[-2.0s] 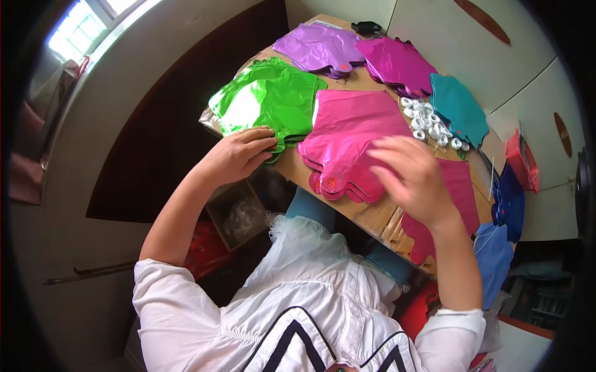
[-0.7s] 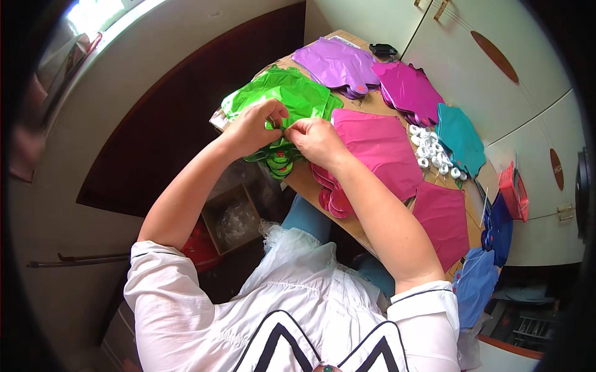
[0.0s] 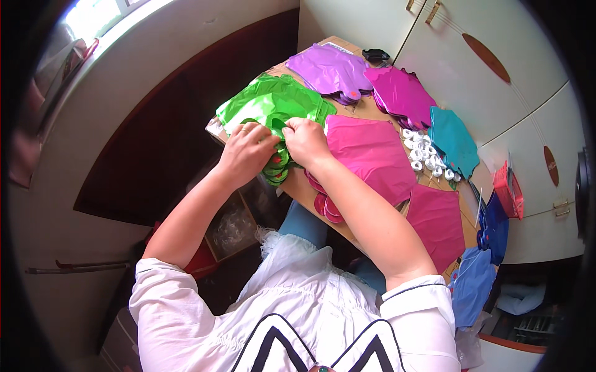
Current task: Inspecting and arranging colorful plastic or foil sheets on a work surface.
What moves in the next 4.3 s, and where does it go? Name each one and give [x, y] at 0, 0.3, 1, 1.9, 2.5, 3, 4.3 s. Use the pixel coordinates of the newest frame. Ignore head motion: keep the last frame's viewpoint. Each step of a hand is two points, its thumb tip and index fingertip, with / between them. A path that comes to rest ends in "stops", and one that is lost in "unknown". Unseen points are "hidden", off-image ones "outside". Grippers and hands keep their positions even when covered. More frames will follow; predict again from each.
bunch of colorful foil balloon sheets with a green top sheet: [277, 102] [322, 70] [424, 24] [339, 61] [339, 59] [378, 22] [418, 76]
left hand: [269, 150]/[278, 137] [279, 149]/[290, 140] [299, 114]/[300, 95] [341, 94]/[343, 91] [347, 81]/[346, 78] [353, 98]/[349, 83] [404, 118]/[402, 114]
right hand: [283, 129]/[286, 127] [368, 50]/[370, 53] [455, 21]/[453, 17] [353, 92]/[347, 86] [347, 89]/[344, 82] [418, 37]/[416, 40] [440, 88]/[438, 81]

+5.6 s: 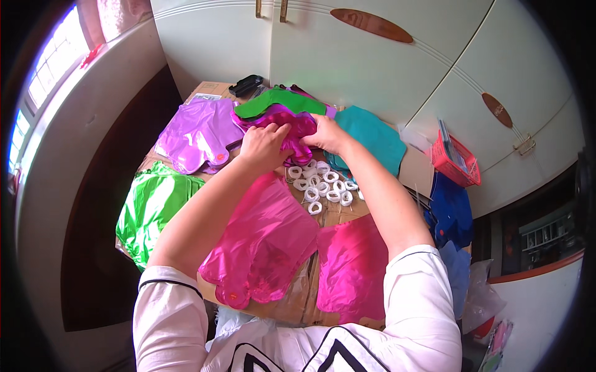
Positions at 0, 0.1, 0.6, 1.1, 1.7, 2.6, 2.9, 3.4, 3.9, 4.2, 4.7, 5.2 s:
bunch of colorful foil balloon sheets with a green top sheet: [279, 104] [280, 106] [411, 61] [365, 131] [367, 131] [445, 105] [503, 182] [465, 205] [462, 201] [459, 201] [461, 202] [461, 196]
left hand: [291, 150]/[286, 132] [292, 152]/[286, 133] [289, 153]/[278, 140] [352, 183]/[364, 181] [365, 172]/[362, 168] [361, 171]/[360, 161] [394, 177]/[397, 174] [427, 226]/[436, 227] [437, 224]/[438, 215] [438, 222]/[440, 217] [445, 219]/[448, 215] [436, 222]/[437, 217]
right hand: [303, 137]/[297, 124] [302, 133]/[297, 123] [445, 63]/[448, 69] [375, 157]/[376, 150] [376, 167]/[375, 159] [476, 105]/[474, 104] [538, 183]/[538, 185] [461, 223]/[463, 220] [456, 219]/[456, 215] [450, 221]/[451, 218] [448, 224]/[450, 217] [480, 200]/[479, 204]

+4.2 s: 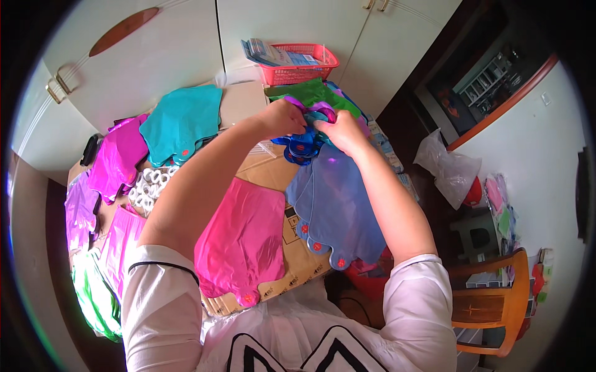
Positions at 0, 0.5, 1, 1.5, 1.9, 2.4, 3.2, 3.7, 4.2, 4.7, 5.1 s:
bunch of colorful foil balloon sheets with a green top sheet: [312, 98] [314, 98] [320, 91] [441, 90] [360, 183] [360, 191] [363, 192] [365, 194] [366, 197] [364, 199] [390, 171]
left hand: [302, 134]/[303, 127] [307, 126]/[308, 120] [298, 136]/[295, 131] [296, 135]/[295, 126] [323, 257]/[341, 248] [337, 248]/[340, 245] [355, 234]/[342, 231] [347, 235]/[345, 226] [341, 237]/[345, 229] [330, 240]/[356, 222] [325, 242]/[345, 234]
right hand: [316, 124]/[319, 119] [314, 129]/[315, 120] [346, 80]/[351, 85] [446, 94]/[452, 95] [372, 222]/[371, 213] [367, 235]/[366, 225] [361, 246]/[365, 222] [359, 243]/[362, 229] [355, 247]/[361, 234] [377, 220]/[377, 209] [425, 184]/[424, 176]

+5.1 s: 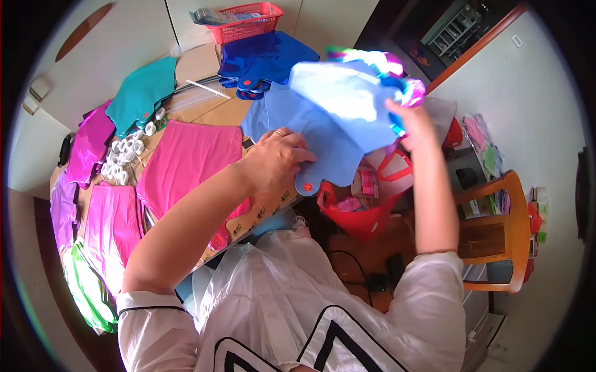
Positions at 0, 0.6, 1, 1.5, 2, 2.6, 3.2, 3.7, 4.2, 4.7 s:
bunch of colorful foil balloon sheets with a green top sheet: [352, 98] [442, 46] [195, 165] [194, 171] [198, 169] [197, 168] [197, 168] [197, 168] [199, 198] [198, 211]
left hand: [293, 170]/[312, 159] [304, 163]/[319, 153] [289, 273]/[294, 260] [232, 268]/[240, 259] [223, 261]/[239, 256] [210, 273]/[217, 269] [207, 272]/[214, 264] [219, 273]/[229, 265] [228, 262]/[241, 248] [226, 256]/[239, 242]
right hand: [389, 101]/[388, 95] [461, 21]/[465, 26] [212, 204]/[209, 199] [226, 209]/[214, 202] [228, 235]/[212, 206] [284, 280]/[286, 280] [299, 277]/[297, 273] [241, 136]/[239, 126] [207, 153]/[203, 124] [207, 161]/[209, 134]

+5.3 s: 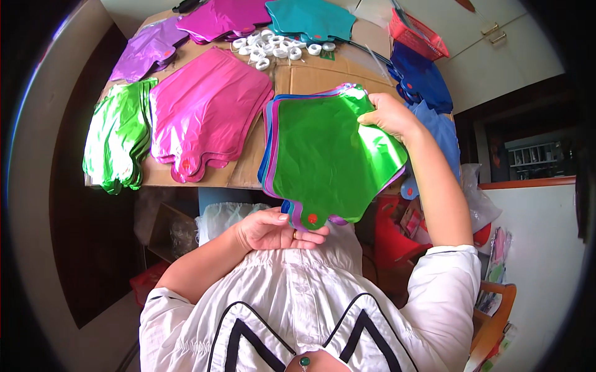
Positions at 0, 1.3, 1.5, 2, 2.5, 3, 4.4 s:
left hand: [288, 213]/[323, 213] [343, 210]/[348, 218] [341, 208]/[346, 216] [337, 207]/[344, 209] [330, 202]/[338, 206] [336, 209]/[344, 210] [336, 199]/[340, 209]
right hand: [358, 121]/[354, 113] [335, 84]/[339, 84] [333, 86]/[342, 88] [346, 92]/[337, 88] [344, 90]/[335, 89] [341, 87]/[332, 86] [334, 82]/[336, 85]

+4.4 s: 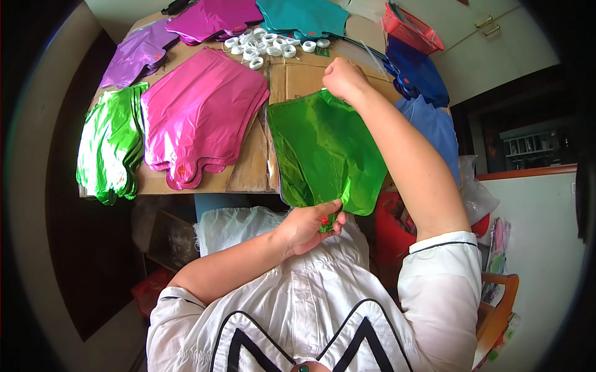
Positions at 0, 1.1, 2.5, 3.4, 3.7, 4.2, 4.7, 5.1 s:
bunch of colorful foil balloon sheets with a green top sheet: [326, 152] [326, 145] [331, 148] [333, 144] [343, 151] [332, 146] [332, 146] [331, 151]
right hand: [329, 79]/[331, 82] [333, 82]/[321, 78] [280, 76]/[269, 68] [446, 366]/outside [306, 116]/[279, 89] [287, 109]/[276, 107] [283, 103]/[277, 105] [302, 116]/[298, 112]

